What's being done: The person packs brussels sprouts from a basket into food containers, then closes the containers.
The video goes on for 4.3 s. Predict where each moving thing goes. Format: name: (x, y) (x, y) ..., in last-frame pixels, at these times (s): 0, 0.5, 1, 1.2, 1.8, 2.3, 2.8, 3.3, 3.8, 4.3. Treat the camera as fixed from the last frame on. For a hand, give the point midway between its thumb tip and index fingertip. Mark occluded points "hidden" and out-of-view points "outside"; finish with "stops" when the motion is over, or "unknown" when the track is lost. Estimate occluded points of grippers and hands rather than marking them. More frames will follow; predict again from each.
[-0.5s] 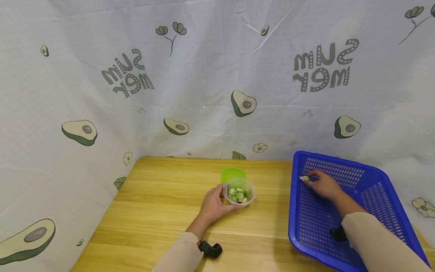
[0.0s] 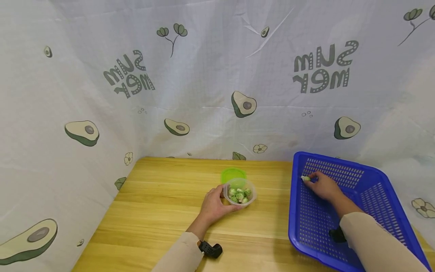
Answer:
pale green brussels sprout: (306, 178) (312, 171) (312, 158) (302, 157) (260, 171) (243, 186) (237, 187) stops
right hand: (319, 181) (326, 173) (325, 160) (315, 159) (270, 175) (254, 188) (261, 186) (259, 185) (249, 199) (280, 194)

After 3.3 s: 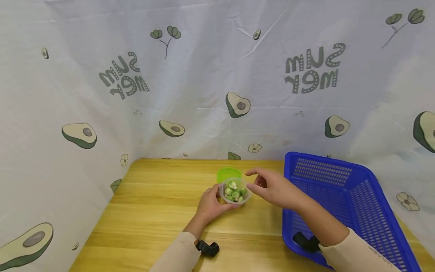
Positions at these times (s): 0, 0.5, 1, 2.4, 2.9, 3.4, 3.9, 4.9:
green plastic lid: (229, 176) (229, 176) (229, 176) (232, 173) (237, 164) (238, 175) (235, 190) (235, 191)
left hand: (238, 196) (238, 196) (238, 195) (228, 178) (232, 164) (233, 176) (228, 186) (230, 188)
right hand: (254, 182) (245, 196) (274, 191) (252, 179) (258, 167) (260, 177) (257, 190) (255, 190)

